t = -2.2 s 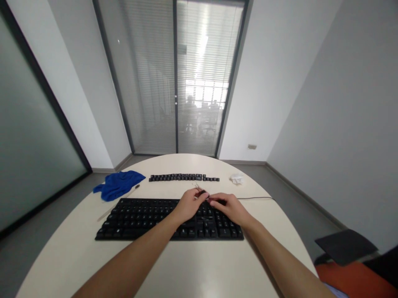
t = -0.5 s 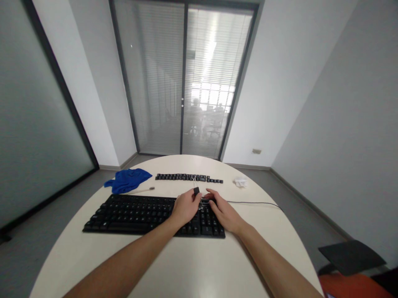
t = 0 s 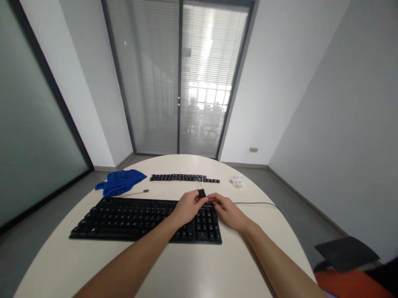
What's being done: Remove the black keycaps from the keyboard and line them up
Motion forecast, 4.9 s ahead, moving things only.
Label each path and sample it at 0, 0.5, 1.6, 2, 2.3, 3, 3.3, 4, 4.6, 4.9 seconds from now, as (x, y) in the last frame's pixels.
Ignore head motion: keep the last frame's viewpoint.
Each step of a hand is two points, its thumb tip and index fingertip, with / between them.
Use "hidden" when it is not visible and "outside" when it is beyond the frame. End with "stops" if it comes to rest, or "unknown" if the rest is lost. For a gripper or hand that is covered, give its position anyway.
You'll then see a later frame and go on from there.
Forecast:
black wire keycap puller: (201, 194) (209, 203) (202, 194) (198, 191) (201, 195) (201, 196) (202, 196) (201, 195) stops
black keycap: hidden hidden hidden (209, 200) (211, 200) (211, 198) (214, 193) (224, 189) (223, 182) (223, 181)
left hand: (208, 197)/(206, 200) (212, 206)/(208, 210) (208, 199)/(208, 203) (206, 193)/(206, 196) (209, 198)/(210, 200) (209, 199)/(211, 199) (210, 199)/(212, 201) (209, 197)/(209, 200) stops
right hand: (215, 203)/(206, 198) (213, 203)/(207, 206) (210, 205)/(204, 205) (210, 204)/(207, 199) (210, 203)/(207, 198) (212, 198)/(209, 197) (218, 193)/(214, 192) (225, 191)/(224, 190) (225, 184)/(223, 183) (224, 182)/(222, 180)

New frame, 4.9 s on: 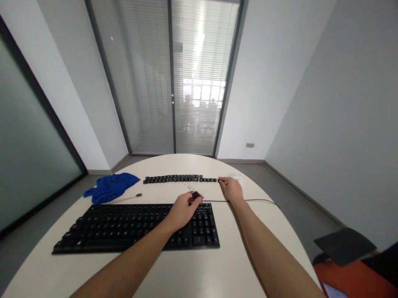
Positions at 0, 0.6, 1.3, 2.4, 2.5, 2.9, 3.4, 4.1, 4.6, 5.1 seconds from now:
black wire keycap puller: (195, 195) (196, 196) (200, 198) (206, 200) (205, 199) (202, 196) (196, 191) (189, 188) stops
black keycap: hidden hidden hidden hidden hidden hidden (205, 203) (201, 198) (200, 191) (223, 186)
left hand: (203, 197)/(204, 200) (203, 199)/(204, 200) (205, 202)/(208, 203) (210, 204)/(211, 208) (209, 203)/(211, 208) (207, 200)/(207, 202) (202, 193)/(203, 195) (197, 188)/(196, 192) stops
right hand: (220, 181)/(219, 179) (220, 180)/(219, 177) (220, 179)/(220, 179) (219, 177)/(219, 179) (217, 178)/(217, 181) (213, 187)/(213, 192) (205, 209)/(207, 202) (204, 202)/(200, 198) (203, 194)/(200, 192) (224, 186)/(225, 187)

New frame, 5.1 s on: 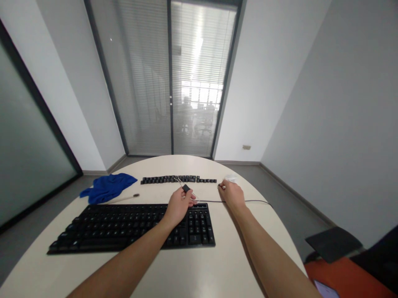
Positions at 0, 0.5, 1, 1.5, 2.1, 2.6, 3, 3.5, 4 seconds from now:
right hand: (221, 187)/(221, 187) (221, 187)/(222, 187) (221, 186)/(220, 185) (222, 186)/(220, 185) (222, 187)/(221, 187) (221, 187)/(221, 189) (220, 185)/(220, 188) (219, 185)/(219, 187) (209, 188)/(208, 190)

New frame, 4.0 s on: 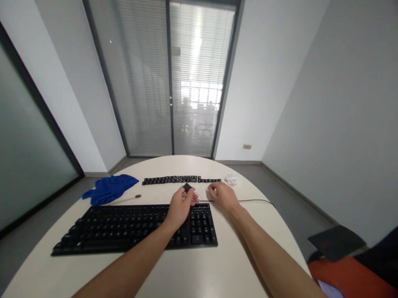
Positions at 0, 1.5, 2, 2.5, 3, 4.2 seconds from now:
black keyboard: (139, 228) (201, 231) (202, 234) (199, 227) stops
black wire keycap puller: (187, 187) (157, 176) (135, 192) (121, 189) (118, 189) (171, 202)
pale toothbrush with dark bristles: (123, 200) (123, 200) (120, 198) (116, 195) hidden (103, 203)
left hand: (195, 188)/(195, 191) (162, 179)/(164, 184) (136, 194)/(135, 199) (123, 193)/(124, 192) (119, 190)/(118, 190) (169, 207)/(172, 216)
right hand: (210, 188)/(210, 190) (201, 215)/(200, 203) (190, 226)/(187, 206) (190, 225)/(187, 206) (191, 225)/(188, 207) (170, 203)/(168, 209)

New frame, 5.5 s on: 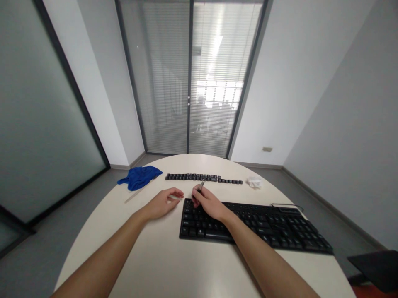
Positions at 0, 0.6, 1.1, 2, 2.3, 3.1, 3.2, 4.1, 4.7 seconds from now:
black wire keycap puller: (200, 190) (202, 191) (202, 191) (195, 196) (194, 196) (196, 194) (197, 194) (193, 191) (185, 193)
left hand: (179, 200)/(183, 196) (185, 204)/(190, 201) (184, 207)/(190, 202) (181, 209)/(189, 206) (180, 211)/(188, 206) (180, 209)/(187, 206) (180, 209)/(187, 206) (181, 207)/(189, 205) (180, 195)/(183, 199)
right hand: (193, 189)/(194, 196) (197, 190)/(195, 186) (198, 193)/(193, 186) (188, 203)/(190, 205) (186, 203)/(188, 206) (188, 198)/(190, 203) (190, 200)/(190, 204) (185, 199)/(187, 197) (180, 203)/(184, 203)

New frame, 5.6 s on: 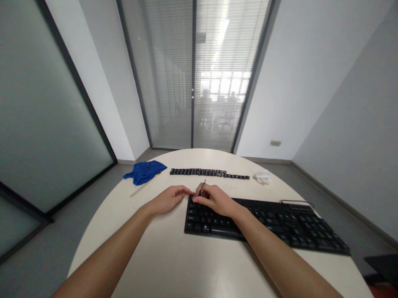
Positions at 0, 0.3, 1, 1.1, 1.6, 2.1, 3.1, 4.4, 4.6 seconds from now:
black wire keycap puller: (201, 190) (202, 195) (199, 191) (199, 191) (202, 189) (206, 183) stops
black keycap: hidden hidden hidden hidden (193, 200) (195, 197) (193, 189) (192, 188) (190, 186)
left hand: (186, 196)/(192, 195) (186, 197)/(193, 196) (191, 203)/(194, 204) (191, 206)/(194, 205) (190, 207)/(193, 206) (194, 200)/(195, 199) (193, 187)/(196, 187) (195, 188)/(196, 185) (192, 187)/(193, 182)
right hand: (193, 199)/(196, 198) (193, 204)/(192, 203) (192, 197)/(193, 199) (192, 198)/(194, 199) (195, 193)/(196, 196) (199, 186)/(198, 186) (201, 184)/(198, 183) (197, 189)/(194, 189) (198, 187)/(196, 188)

